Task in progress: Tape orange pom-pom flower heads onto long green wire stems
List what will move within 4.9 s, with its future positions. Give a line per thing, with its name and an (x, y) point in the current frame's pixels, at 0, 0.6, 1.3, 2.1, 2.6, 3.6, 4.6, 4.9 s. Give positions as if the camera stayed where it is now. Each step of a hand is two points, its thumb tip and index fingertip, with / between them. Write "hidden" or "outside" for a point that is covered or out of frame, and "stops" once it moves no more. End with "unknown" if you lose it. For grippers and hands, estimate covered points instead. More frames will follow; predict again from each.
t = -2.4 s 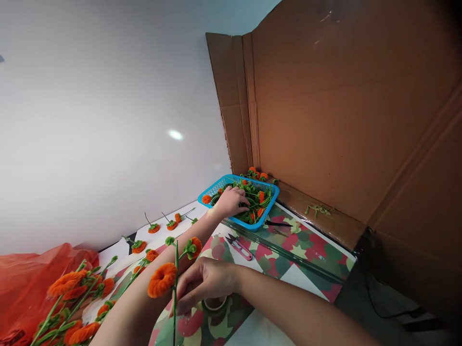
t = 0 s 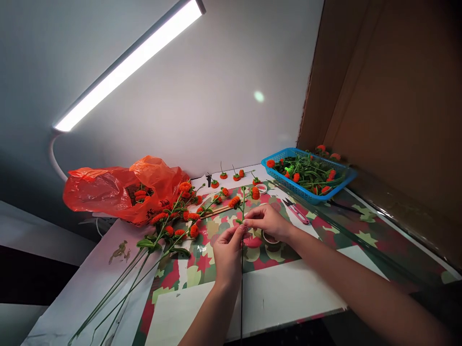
left hand: (244, 226)/(244, 226) (250, 228)/(248, 228) (245, 228)/(245, 229) (245, 228)/(247, 238) (246, 233)/(245, 234) (249, 230)/(252, 233) (240, 230)/(239, 225) (250, 233)/(251, 234)

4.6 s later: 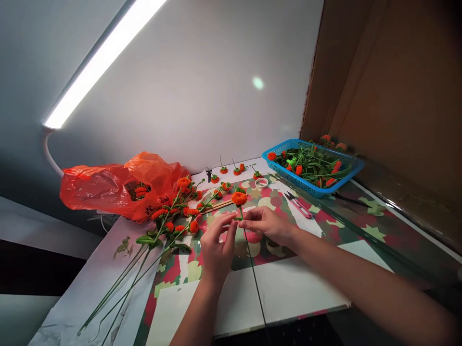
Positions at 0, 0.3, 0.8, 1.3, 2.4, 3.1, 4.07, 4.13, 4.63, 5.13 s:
long green wire stem with orange pom-pom flowers: (247, 242) (245, 242) (248, 240) (246, 241) (243, 241) (245, 242) (245, 241) (245, 241) (251, 245) (257, 236)
left hand: (239, 226)/(238, 221) (249, 229)/(251, 230) (250, 229)/(253, 236) (247, 232)/(248, 237) (245, 226)/(247, 238) (248, 233)/(249, 236) (248, 234)/(252, 234) (248, 234)/(252, 233) (251, 236)/(255, 240) (231, 197)/(237, 196)
right hand: (241, 224)/(245, 228) (241, 218)/(247, 225) (245, 223)/(253, 226) (244, 223)/(247, 227) (241, 223)/(245, 229) (241, 223)/(246, 227) (245, 224)/(247, 228) (246, 223)/(248, 228) (243, 224)/(245, 230) (250, 213)/(251, 213)

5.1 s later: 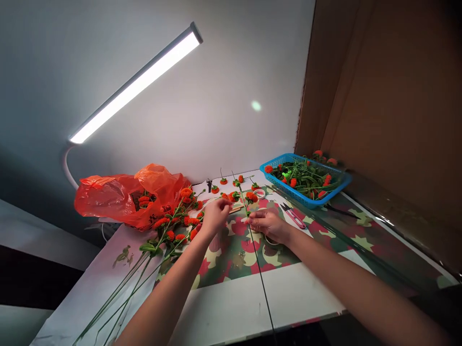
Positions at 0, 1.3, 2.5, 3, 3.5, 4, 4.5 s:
long green wire stem with orange pom-pom flowers: (253, 244) (250, 231) (250, 238) (247, 238) (251, 242) (249, 240) (251, 245)
left hand: (231, 206)/(236, 206) (255, 236)/(255, 237) (252, 236)/(252, 244) (249, 237)/(250, 246) (255, 242)/(256, 245) (248, 242)/(255, 250) (254, 248)/(256, 251)
right hand: (248, 222)/(249, 222) (250, 209)/(252, 211) (250, 213)/(249, 213) (248, 216)/(244, 217) (247, 217)/(251, 219) stops

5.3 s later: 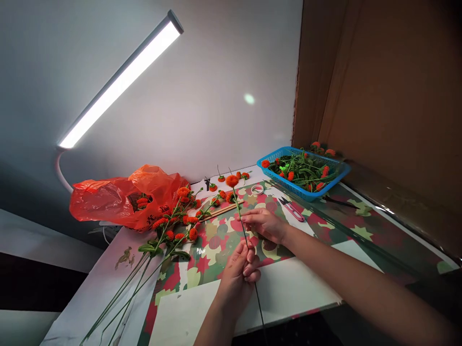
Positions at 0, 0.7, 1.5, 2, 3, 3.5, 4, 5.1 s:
long green wire stem with orange pom-pom flowers: (246, 240) (249, 241) (246, 236) (245, 238) (245, 238) (249, 232) (250, 223) (248, 241)
left hand: (248, 246)/(250, 248) (252, 245)/(251, 243) (248, 236)/(252, 239) (249, 231)/(250, 235) (247, 228)/(249, 230) (239, 197)/(241, 196) unknown
right hand: (242, 219)/(240, 219) (242, 221)/(245, 224) (245, 218)/(242, 219) (243, 219)/(239, 221) (244, 219)/(245, 226) (244, 213)/(244, 217) (247, 206)/(247, 210) (242, 215)/(244, 219)

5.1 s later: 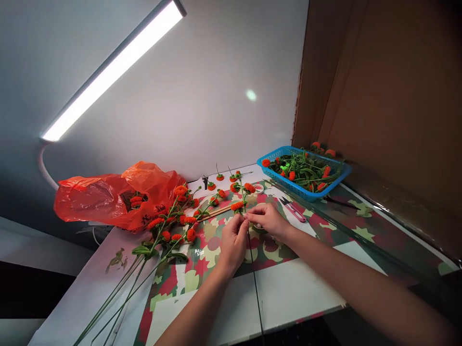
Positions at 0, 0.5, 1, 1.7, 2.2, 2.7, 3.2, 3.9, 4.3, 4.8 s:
orange pom-pom flower head with green base: (238, 207) (237, 208) (232, 208) (235, 207) (230, 213) (233, 212) (230, 211) (231, 214) (235, 210) (233, 210)
left hand: (249, 220)/(247, 232) (242, 217)/(242, 216) (239, 216)/(237, 216) (240, 218)/(240, 217) (239, 220)/(237, 218) (242, 221)/(238, 217) (238, 221)/(233, 219) (240, 223)/(240, 222) (245, 229)/(242, 222) (241, 226)/(239, 224)

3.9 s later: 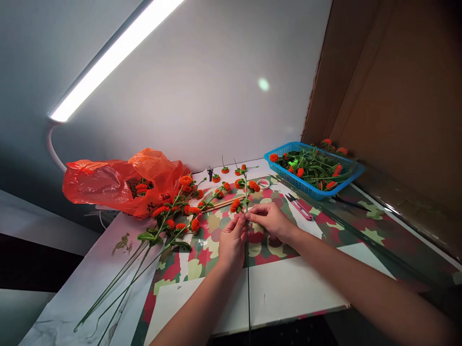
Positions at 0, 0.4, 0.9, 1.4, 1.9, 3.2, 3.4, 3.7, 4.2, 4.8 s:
long green wire stem with orange pom-pom flowers: (248, 238) (249, 237) (246, 237) (250, 239) (247, 237) (244, 237) (246, 236) (249, 235) (239, 234) (239, 235)
orange pom-pom flower head with green base: (236, 207) (241, 203) (239, 203) (240, 206) (237, 207) (239, 206) (243, 206) (244, 204) stops
left hand: (246, 216)/(245, 216) (250, 222)/(247, 216) (247, 219)/(243, 217) (250, 223)/(245, 221) (249, 222)/(248, 221) (248, 221)/(249, 224) (249, 222)/(250, 228) (249, 221)/(252, 226) (244, 219)/(247, 225) (240, 218)/(243, 229)

